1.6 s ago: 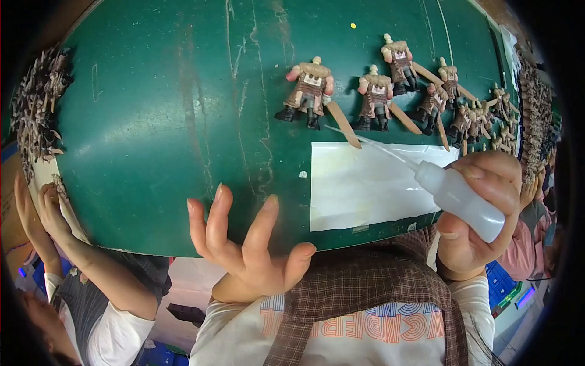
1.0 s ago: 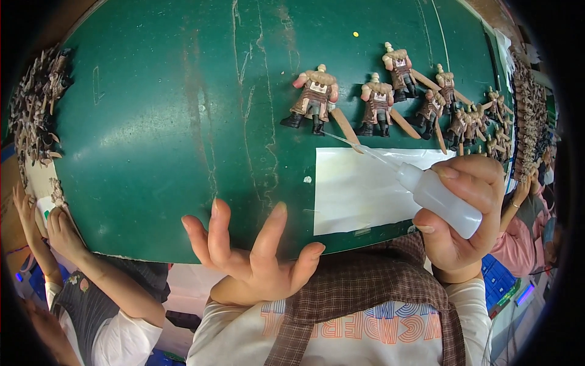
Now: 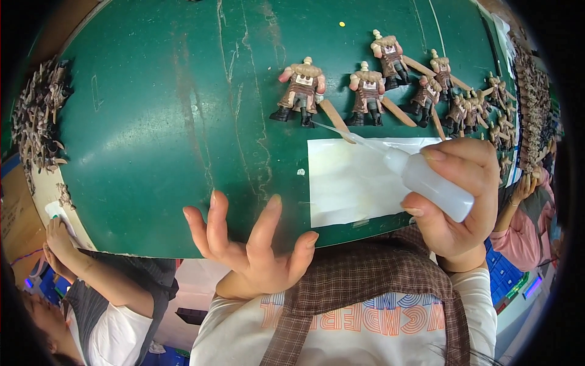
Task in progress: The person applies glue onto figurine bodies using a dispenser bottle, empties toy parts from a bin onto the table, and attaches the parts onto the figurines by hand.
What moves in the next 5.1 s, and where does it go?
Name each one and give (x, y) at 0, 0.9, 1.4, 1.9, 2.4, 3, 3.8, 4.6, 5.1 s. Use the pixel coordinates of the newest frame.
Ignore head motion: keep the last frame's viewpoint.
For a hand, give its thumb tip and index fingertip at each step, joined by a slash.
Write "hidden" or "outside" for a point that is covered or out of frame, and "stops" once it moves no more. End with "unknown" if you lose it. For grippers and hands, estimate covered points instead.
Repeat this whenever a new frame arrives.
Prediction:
translucent glue bottle with needle tip: (431, 184) (465, 185) (464, 186) (464, 186) (463, 186) (488, 161) (481, 154) (484, 189) (481, 186)
right hand: (393, 216)/(427, 154) (441, 201)/(465, 159) (438, 201)/(464, 160) (437, 203)/(464, 161) (434, 206)/(463, 161) (462, 163)/(491, 137) (457, 155)/(484, 130) (465, 193)/(487, 169) (457, 191)/(484, 165)

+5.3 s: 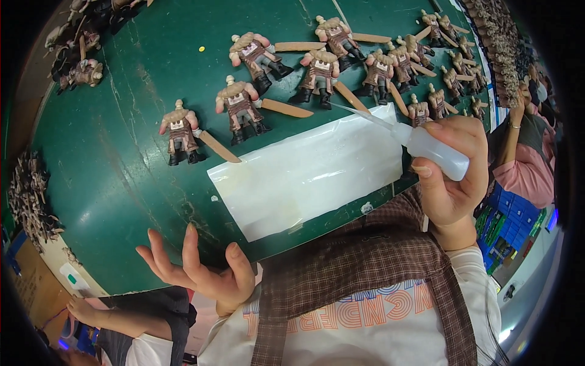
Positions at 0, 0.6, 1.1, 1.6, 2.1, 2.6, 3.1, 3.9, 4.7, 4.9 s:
translucent glue bottle with needle tip: (440, 144) (458, 119) (450, 112) (470, 130) (464, 151) (461, 149) (482, 146) (475, 137) (489, 116) (486, 112)

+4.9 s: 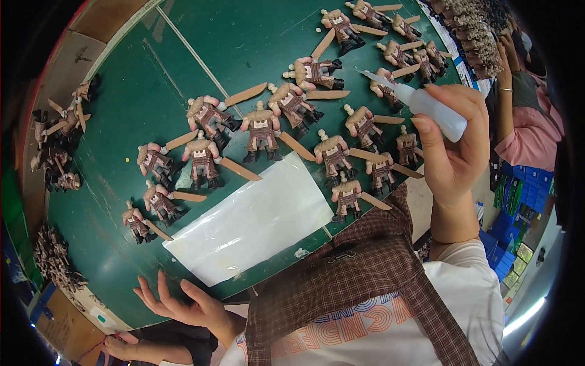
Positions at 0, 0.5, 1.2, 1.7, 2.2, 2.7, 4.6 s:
translucent glue bottle with needle tip: (434, 112) (432, 108) (442, 85) (437, 82) (468, 74) (453, 65) (466, 76)
right hand: (412, 115)/(434, 88) (414, 112)/(428, 85) (421, 85)/(443, 67) (418, 82)/(439, 63) (452, 72)/(469, 60) (437, 65)/(455, 51) (454, 75)/(470, 65)

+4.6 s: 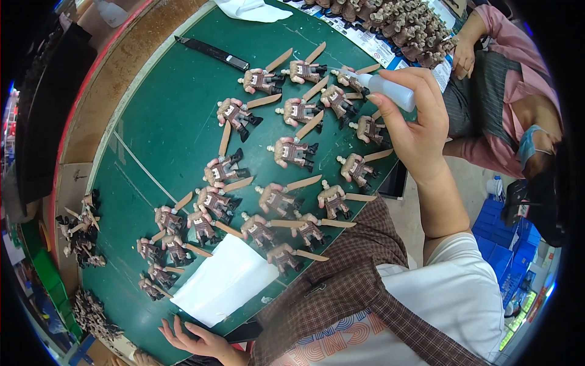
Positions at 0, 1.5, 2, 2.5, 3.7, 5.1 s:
translucent glue bottle with needle tip: (388, 91) (360, 248) (353, 256) (376, 263) (411, 243) (415, 171)
right hand: (374, 96)/(387, 76) (346, 276)/(351, 230) (339, 276)/(343, 239) (366, 291)/(370, 246) (404, 269)/(407, 223) (401, 188)/(411, 148)

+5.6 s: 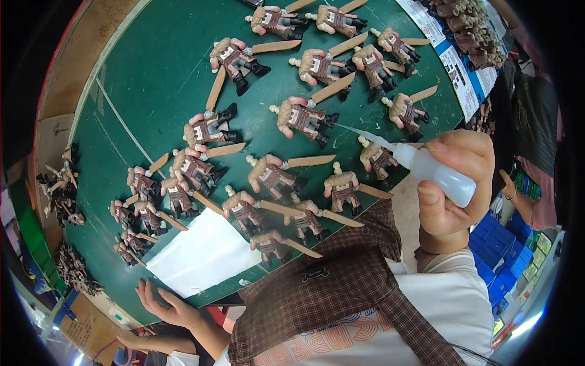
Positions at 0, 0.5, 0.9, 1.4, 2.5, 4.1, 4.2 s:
translucent glue bottle with needle tip: (437, 175) (471, 149) (457, 130) (458, 110) (466, 79) (475, 144) (478, 144)
right hand: (408, 187)/(434, 145) (448, 160)/(468, 121) (425, 138)/(452, 104) (431, 125)/(453, 90) (442, 77)/(462, 58) (454, 150)/(471, 123) (457, 150)/(472, 123)

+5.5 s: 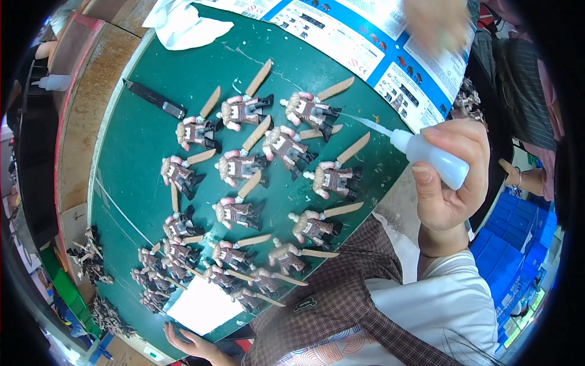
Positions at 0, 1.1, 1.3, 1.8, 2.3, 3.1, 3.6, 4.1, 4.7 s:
translucent glue bottle with needle tip: (432, 158) (434, 224) (422, 238) (375, 258) (107, 164) (90, 130) stops
left hand: (179, 331)/(170, 326) (179, 330)/(170, 324) (181, 328)/(171, 322) (181, 331)/(171, 324) (192, 327)/(179, 323) (118, 268)/(99, 267) (112, 267)/(103, 270) (113, 266)/(99, 266) (58, 265)/(43, 261)
right hand: (401, 162)/(428, 128) (455, 223)/(435, 177) (452, 238)/(426, 194) (402, 258)/(385, 202) (116, 152)/(110, 134) (259, 341)/(237, 342) (289, 318)/(278, 321) (266, 295)/(253, 297) (33, 159)/(30, 146)

